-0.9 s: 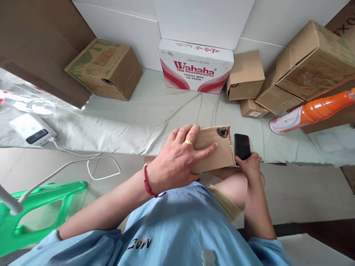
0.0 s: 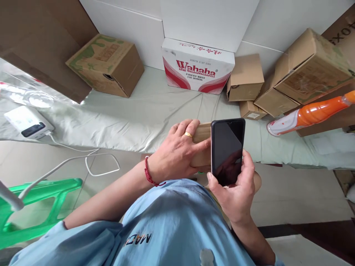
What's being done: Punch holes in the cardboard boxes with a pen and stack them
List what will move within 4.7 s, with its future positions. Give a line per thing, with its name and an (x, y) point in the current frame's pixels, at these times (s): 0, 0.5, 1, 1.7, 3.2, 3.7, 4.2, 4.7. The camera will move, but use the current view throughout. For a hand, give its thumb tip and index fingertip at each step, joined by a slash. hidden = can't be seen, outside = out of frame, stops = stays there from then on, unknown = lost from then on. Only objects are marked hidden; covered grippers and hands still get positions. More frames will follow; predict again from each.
plain brown cardboard box: (202, 146) (201, 139) (190, 158) (206, 148) (260, 59) stops
black smartphone: (227, 151) (242, 149) (244, 137) (239, 137) stops
cardboard box with green print: (106, 65) (106, 65) (106, 65) (106, 65) (110, 64) (111, 63) (133, 79) (174, 118)
left hand: (204, 165)/(208, 145) (198, 160)/(206, 134) (155, 150)/(163, 142) (156, 122)/(170, 115) (110, 63)/(66, 52) (123, 73)/(96, 56) (147, 87)/(124, 66) (168, 150)/(169, 118)
right hand: (209, 172)/(241, 150) (221, 165)/(252, 146) (235, 145)/(249, 139) (232, 154)/(222, 143) (239, 154)/(243, 156) (234, 153)/(237, 154) (232, 153)/(235, 154) (227, 146)/(229, 147)

